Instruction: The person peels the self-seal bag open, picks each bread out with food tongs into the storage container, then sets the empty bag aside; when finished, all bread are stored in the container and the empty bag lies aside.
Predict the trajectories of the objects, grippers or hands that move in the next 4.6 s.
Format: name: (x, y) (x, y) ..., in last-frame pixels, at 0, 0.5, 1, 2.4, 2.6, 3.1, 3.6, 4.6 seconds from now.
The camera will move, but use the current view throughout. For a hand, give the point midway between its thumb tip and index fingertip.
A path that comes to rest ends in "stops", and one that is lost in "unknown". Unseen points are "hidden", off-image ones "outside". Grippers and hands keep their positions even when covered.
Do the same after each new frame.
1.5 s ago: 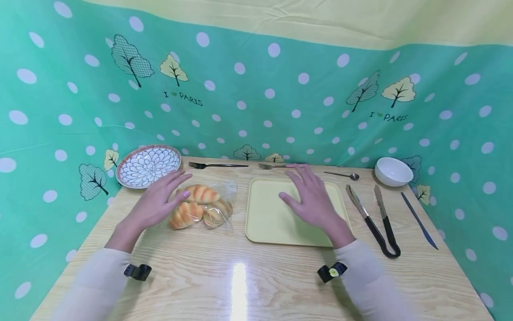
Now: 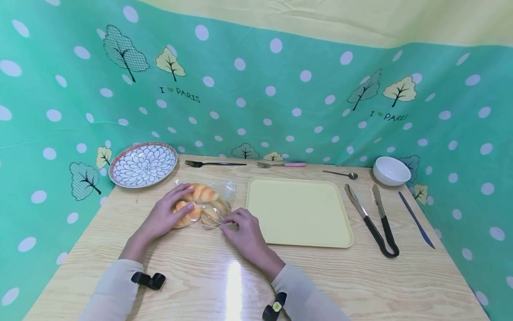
right hand: (217, 226) (229, 224) (232, 223) (233, 211) (230, 206) (223, 199) (232, 198) (225, 191)

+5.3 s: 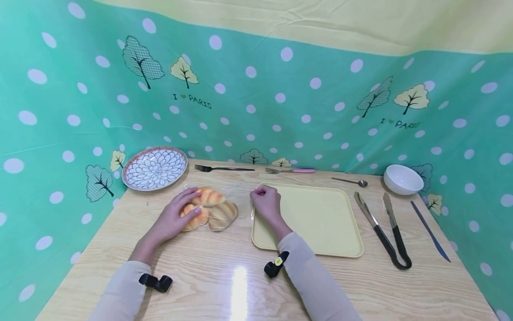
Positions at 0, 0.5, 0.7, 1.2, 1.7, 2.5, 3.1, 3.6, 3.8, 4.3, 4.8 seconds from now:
metal food tongs with black handle: (386, 228) (386, 228) (386, 228) (386, 228) (386, 228) (386, 228) (386, 228) (388, 228) (388, 227) (389, 224) (343, 219)
left hand: (195, 202) (196, 201) (203, 195) (229, 205) (227, 204) stops
right hand: (249, 196) (250, 197) (250, 196) (250, 197) (251, 196) (352, 204) (404, 233) (392, 229) (391, 231) (390, 227) (346, 221)

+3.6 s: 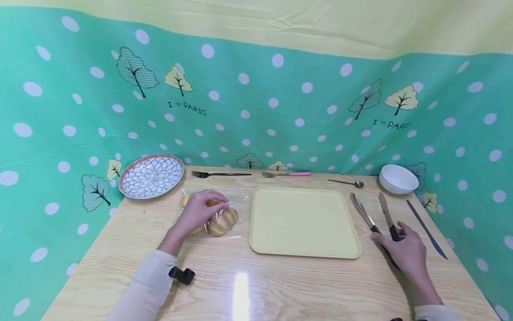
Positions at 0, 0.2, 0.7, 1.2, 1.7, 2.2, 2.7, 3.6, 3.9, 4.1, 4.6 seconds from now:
metal food tongs with black handle: (383, 227) (384, 227) (384, 223) (339, 220) (299, 216) (282, 213) (272, 211) (264, 209) (266, 209) (271, 207) (279, 204)
right hand: (388, 229) (387, 231) (386, 227) (342, 222) (301, 217) (283, 214) (272, 212) (264, 209) (267, 209) (272, 208) (280, 205)

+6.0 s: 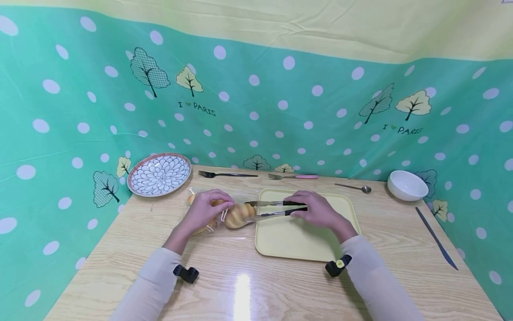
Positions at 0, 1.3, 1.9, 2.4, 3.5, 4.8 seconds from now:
round striped bread roll: (240, 215) (296, 201) (318, 200) (327, 203) stops
metal food tongs with black handle: (285, 208) (340, 209) (362, 214) (374, 219) (334, 212) (282, 213)
right hand: (285, 208) (342, 210) (366, 216) (378, 222) (338, 215) (283, 214)

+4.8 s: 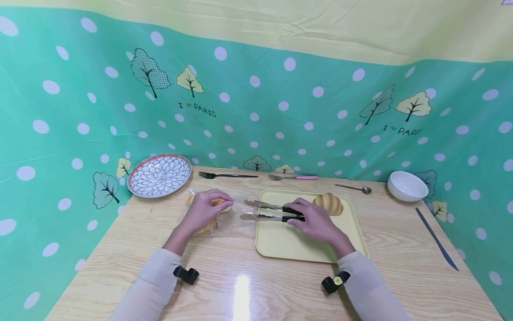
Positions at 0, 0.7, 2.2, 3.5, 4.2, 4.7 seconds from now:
long orange-striped bread: (210, 201) (210, 201) (210, 201) (221, 206) (231, 206) (232, 207)
metal food tongs with black handle: (283, 214) (273, 214) (263, 212) (261, 214) (271, 214) (260, 214)
right hand: (284, 215) (274, 215) (263, 214) (261, 215) (270, 216) (259, 216)

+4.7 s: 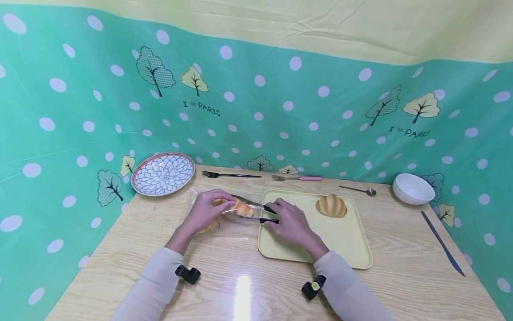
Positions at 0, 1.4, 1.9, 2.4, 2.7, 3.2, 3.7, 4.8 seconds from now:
long orange-striped bread: (235, 207) (283, 216) (314, 228) (332, 230) stops
metal food tongs with black handle: (263, 214) (319, 227) (350, 242) (369, 247) (370, 247) (365, 234) (317, 224) (288, 215)
right hand: (262, 216) (321, 230) (354, 246) (372, 251) (373, 251) (369, 237) (320, 226) (288, 217)

